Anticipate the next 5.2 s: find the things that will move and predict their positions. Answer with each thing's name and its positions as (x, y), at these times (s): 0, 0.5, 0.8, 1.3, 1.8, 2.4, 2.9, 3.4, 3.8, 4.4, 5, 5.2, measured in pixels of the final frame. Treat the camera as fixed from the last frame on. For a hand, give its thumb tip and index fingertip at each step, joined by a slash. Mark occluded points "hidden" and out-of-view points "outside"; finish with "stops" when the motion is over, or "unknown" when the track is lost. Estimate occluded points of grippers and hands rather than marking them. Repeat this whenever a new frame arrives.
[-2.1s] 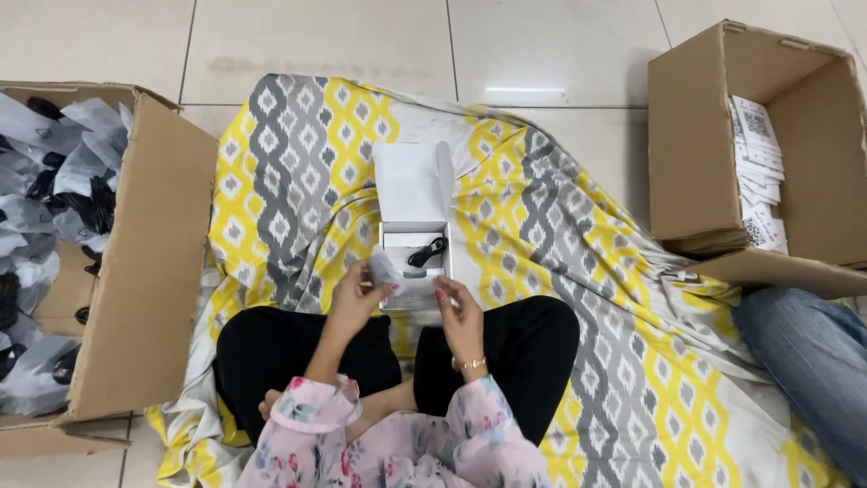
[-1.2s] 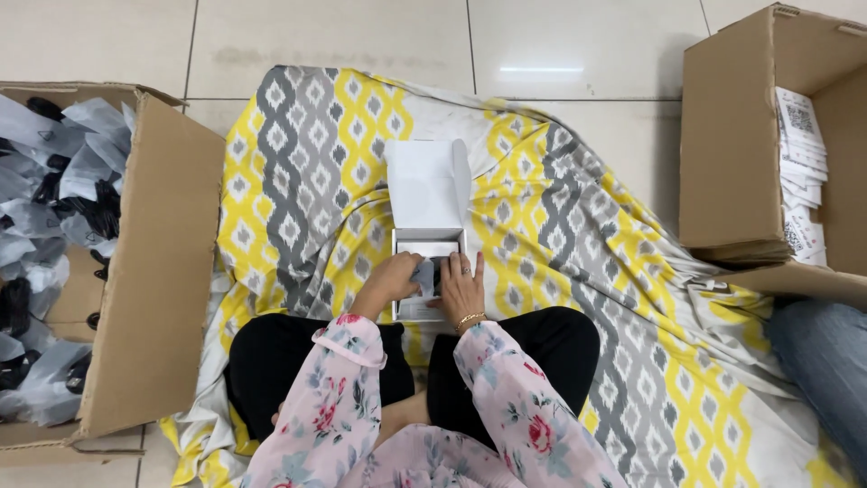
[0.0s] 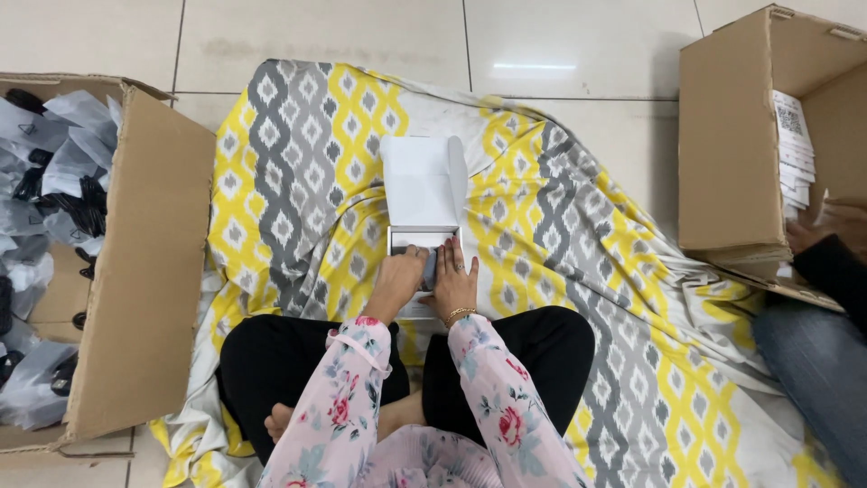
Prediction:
white product box with QR code picture: (424, 268) (421, 269) (424, 261) (422, 260) (419, 259) (429, 249) (429, 255) (422, 260) (422, 268) (426, 275) (463, 253) (633, 273)
adapter in translucent pouch: (428, 268) (425, 261) (421, 249) hidden hidden hidden hidden hidden hidden hidden hidden hidden
left hand: (418, 273)/(420, 253) (419, 273)/(411, 255) (414, 262)/(412, 257) (416, 273)/(421, 241) (411, 201)/(386, 184) (414, 278)/(409, 260) (398, 290)/(399, 274) (408, 254)/(383, 235) (418, 304)/(395, 284) (420, 323)/(401, 243) (436, 289)/(424, 223) (555, 309)/(575, 242)
right hand: (420, 300)/(442, 244) (420, 299)/(441, 243) (419, 283)/(447, 235) (426, 278)/(451, 234) (424, 280)/(453, 237) (451, 254)/(460, 242) (461, 273)/(459, 251) (447, 242)/(464, 223) (440, 281)/(452, 273) (439, 326)/(455, 243) (458, 297)/(486, 236) (573, 322)/(642, 286)

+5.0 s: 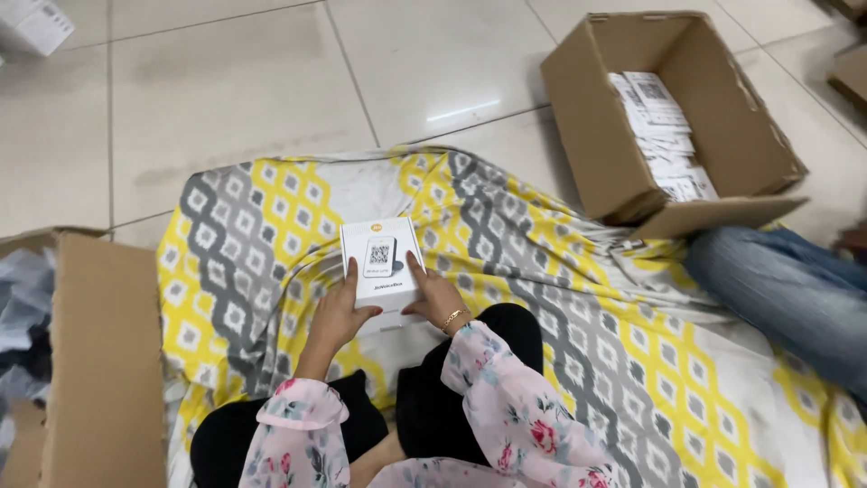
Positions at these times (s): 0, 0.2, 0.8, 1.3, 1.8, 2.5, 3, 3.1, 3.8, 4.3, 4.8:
white product box with QR code picture: (382, 268) (523, 235) (650, 387) hidden hidden hidden (693, 319) (693, 319) hidden hidden hidden
white product box with QR code picture: outside outside outside outside outside (207, 403) (389, 287) (394, 286) (394, 285) (399, 299) (405, 306)
left hand: (383, 313)/(352, 257) (486, 292)/(477, 227) (572, 381)/(589, 337) outside outside (124, 462)/(102, 451) (393, 340)/(360, 284) (392, 362)/(370, 292) (383, 329)/(389, 317) (369, 239)/(357, 222) (403, 319)/(401, 274)
right hand: (407, 314)/(412, 250) (509, 299)/(549, 246) (596, 402)/(669, 395) outside/(198, 452) outside (274, 414)/(280, 339) (407, 331)/(404, 334) (411, 327)/(409, 331) (395, 357)/(400, 317) (406, 353)/(404, 324) (402, 363)/(405, 338)

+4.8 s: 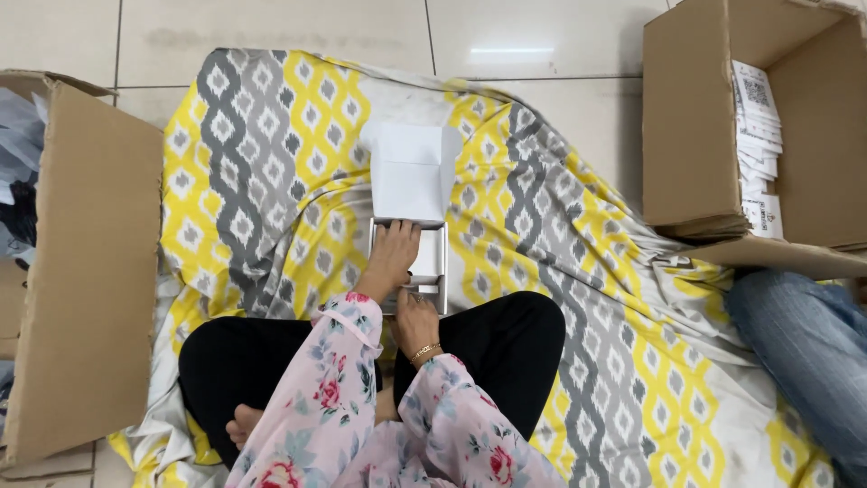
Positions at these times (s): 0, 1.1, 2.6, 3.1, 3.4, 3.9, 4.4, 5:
adapter in translucent pouch: hidden hidden hidden hidden hidden outside (317, 307) (303, 318)
coiled black cable: hidden hidden hidden hidden hidden hidden (349, 375) (426, 294)
left hand: (404, 276)/(414, 228) (408, 268)/(411, 260) (58, 341)/(48, 335) (125, 331)/(120, 325) (108, 337)/(108, 339) outside (337, 305)/(325, 293) (323, 307)/(313, 297)
right hand: (391, 319)/(400, 295) (377, 320)/(391, 308) (107, 380)/(90, 353) (107, 367)/(111, 365) (54, 391)/(58, 391) (167, 355)/(138, 354) (375, 317)/(366, 308) (413, 253)/(413, 230)

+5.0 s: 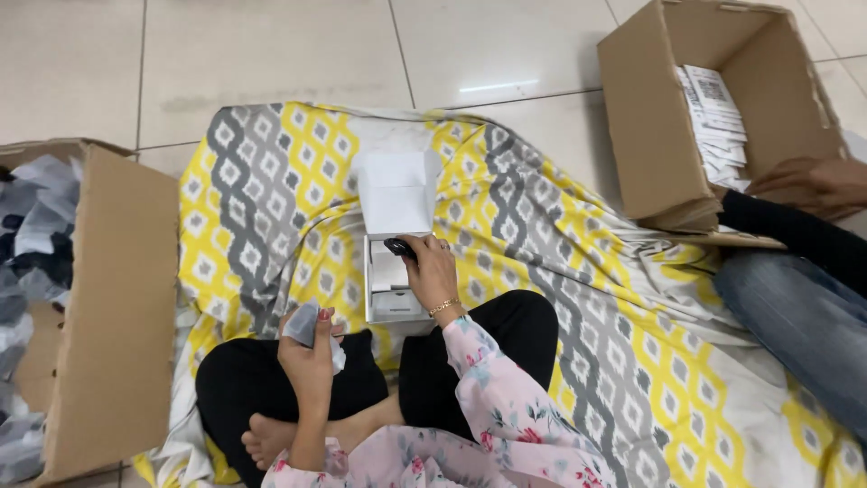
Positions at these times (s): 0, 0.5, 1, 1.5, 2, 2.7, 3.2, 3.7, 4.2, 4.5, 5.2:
adapter in translucent pouch: (306, 327) (390, 323) (404, 296) (395, 295) (404, 274) (409, 271) (401, 258) hidden hidden hidden hidden
coiled black cable: (400, 248) (363, 282) (363, 282) (363, 282) hidden hidden hidden hidden hidden hidden hidden
left hand: (324, 313)/(315, 307) (388, 347)/(388, 303) (390, 336)/(387, 286) (399, 314)/(382, 280) (404, 288)/(397, 265) (401, 281)/(391, 255) (399, 276)/(396, 277) (406, 276)/(403, 253) (407, 281)/(394, 251) (381, 213)/(356, 203) (390, 291)/(383, 281)
right hand: (405, 259)/(403, 238) (412, 286)/(382, 309) (396, 322)/(399, 298) (411, 301)/(417, 278) (410, 311)/(427, 266) (412, 313)/(427, 267) (400, 311)/(439, 258) (402, 316)/(434, 262) (403, 326)/(437, 264) (404, 326)/(438, 263) (440, 268)/(439, 264)

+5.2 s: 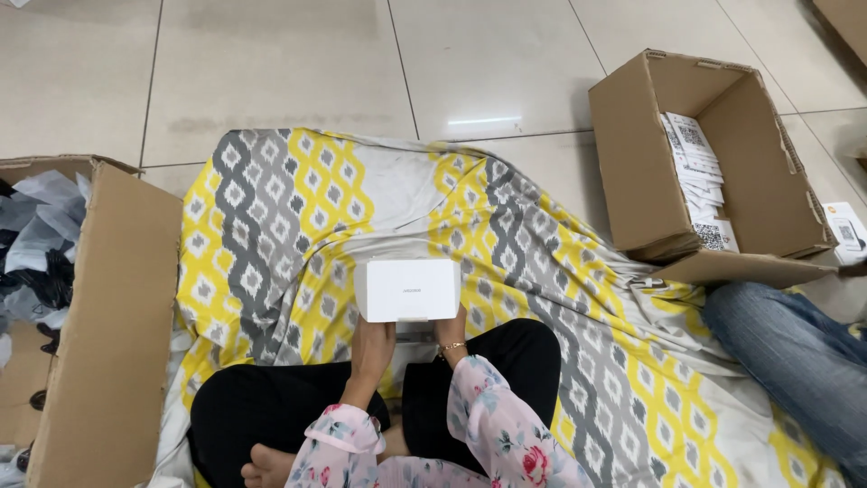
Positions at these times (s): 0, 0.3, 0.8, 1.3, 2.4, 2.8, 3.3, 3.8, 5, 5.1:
white product box with QR code picture: (410, 296) (408, 296) (416, 295) (410, 301) (665, 466) hidden hidden hidden hidden hidden
white product box with QR code picture: hidden hidden hidden hidden hidden outside outside outside (445, 287) (444, 295)
left hand: (392, 323)/(385, 313) (384, 325)/(379, 311) (402, 303)/(378, 287) (405, 345)/(379, 322) (600, 467)/(625, 422) (289, 371)/(280, 355) outside outside (410, 330)/(423, 316) (412, 332)/(424, 320)
right hand: (438, 303)/(437, 298) (435, 307)/(435, 301) (443, 287)/(453, 274) (425, 323)/(438, 314) (633, 479)/outside (370, 372)/(380, 343) outside outside/(186, 484) (422, 348)/(432, 331) (427, 350)/(443, 324)

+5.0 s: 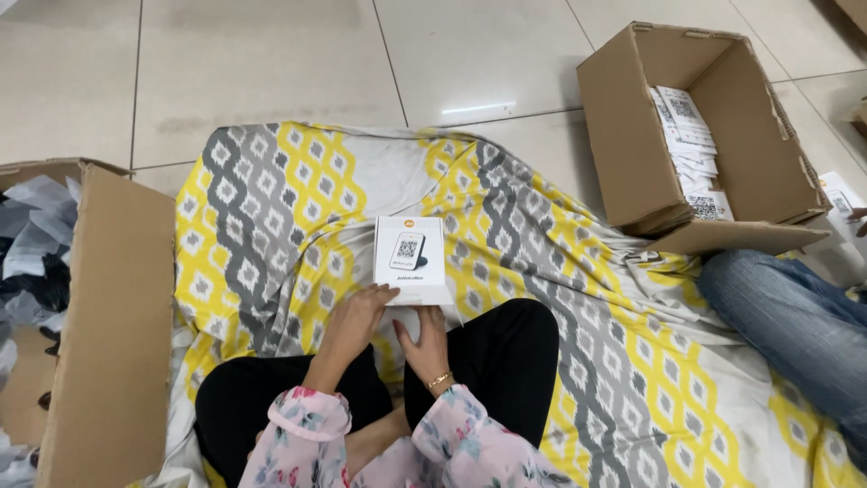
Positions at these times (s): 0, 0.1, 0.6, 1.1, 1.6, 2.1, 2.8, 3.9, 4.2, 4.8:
white product box with QR code picture: (410, 260) (409, 268) (408, 288) (413, 291) (408, 284) (409, 286) (392, 296) stops
adapter in translucent pouch: hidden hidden hidden hidden hidden hidden hidden outside outside (303, 315)
coiled black cable: hidden hidden hidden hidden hidden hidden hidden (43, 423) (99, 381) (329, 341)
left hand: (381, 306)/(393, 291) (380, 307)/(393, 295) (400, 231)/(396, 218) (407, 301)/(416, 257) (408, 308)/(408, 304) (412, 308)/(410, 297) (34, 393)/(22, 389) outside (19, 405)/outside (303, 331)/(272, 310)
right hand: (398, 323)/(408, 306) (403, 326)/(418, 299) (406, 342)/(413, 307) (402, 352)/(413, 315) (402, 337)/(410, 332) (408, 340)/(411, 319) (208, 357)/(182, 349) (50, 441)/(46, 422) (138, 337)/(120, 341) (335, 311)/(330, 301)

